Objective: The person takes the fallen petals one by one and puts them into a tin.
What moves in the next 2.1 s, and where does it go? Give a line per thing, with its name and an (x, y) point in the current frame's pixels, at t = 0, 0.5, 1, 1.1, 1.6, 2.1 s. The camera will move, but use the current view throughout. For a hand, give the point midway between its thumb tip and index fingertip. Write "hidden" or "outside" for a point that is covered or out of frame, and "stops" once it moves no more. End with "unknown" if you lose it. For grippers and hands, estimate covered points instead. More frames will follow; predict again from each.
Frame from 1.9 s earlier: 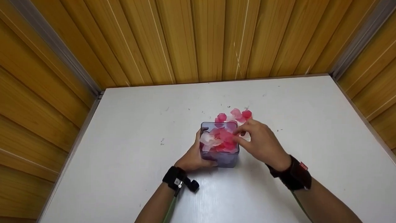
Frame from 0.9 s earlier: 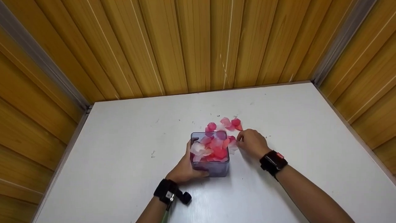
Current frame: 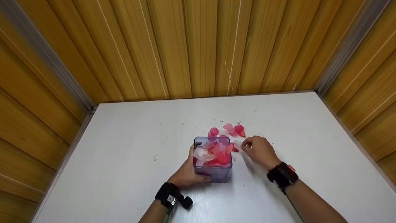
pale pink-white petal: (238, 144) (230, 138) (218, 149) stops
right hand: (246, 149) (239, 145) (239, 143) (242, 144) (235, 155) unknown

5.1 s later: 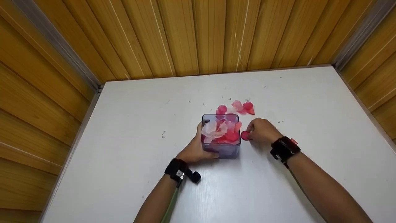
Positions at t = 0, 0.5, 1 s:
round deep pink petal: (246, 136) (250, 128) (230, 134)
right hand: (251, 137) (255, 128) unknown

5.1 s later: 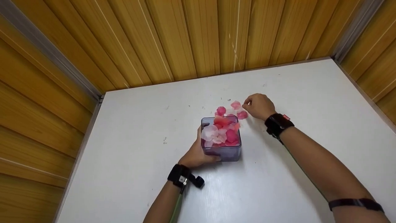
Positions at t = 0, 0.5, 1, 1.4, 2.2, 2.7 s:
pale pink petal: (239, 110) (241, 103) (229, 119) (226, 132) stops
right hand: (247, 107) (248, 105) (233, 121) (236, 124) (257, 116) unknown

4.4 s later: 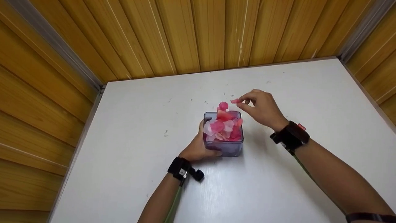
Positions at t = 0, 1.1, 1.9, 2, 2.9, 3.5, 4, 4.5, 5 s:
two-tone pink petal: (236, 101) (224, 117) stops
light pink petal: hidden hidden (251, 124) (252, 124) (225, 127) stops
red-pink petal: hidden hidden hidden hidden hidden (258, 120) (245, 111) (235, 131) (236, 131)
right hand: (240, 106) (246, 119) (258, 125) (258, 123) (237, 116) (265, 122) (252, 116) (244, 131) (251, 124)

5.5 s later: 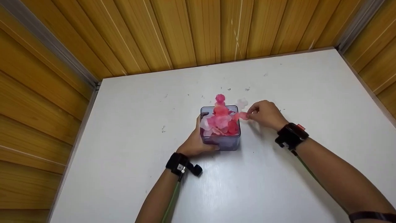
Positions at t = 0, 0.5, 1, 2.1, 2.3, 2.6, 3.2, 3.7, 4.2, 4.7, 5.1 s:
coral pink petal: (244, 116) (224, 113) (221, 122) stops
translucent white petal: (243, 103) hidden hidden (239, 98) (221, 107) (211, 115) (211, 115) (211, 115) hidden hidden hidden
translucent white petal: hidden hidden hidden hidden hidden hidden (241, 104) (245, 100) (228, 114) stops
right hand: (251, 117) (232, 116) (242, 104) (243, 103) (227, 111) (225, 111) (246, 105) (252, 103) (236, 115) (245, 111) (244, 115)

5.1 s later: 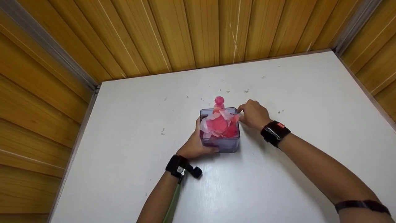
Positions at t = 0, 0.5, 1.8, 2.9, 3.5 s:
translucent white petal: hidden (245, 109) (218, 124) stops
right hand: (243, 117) (252, 111) (244, 116) (232, 124) unknown

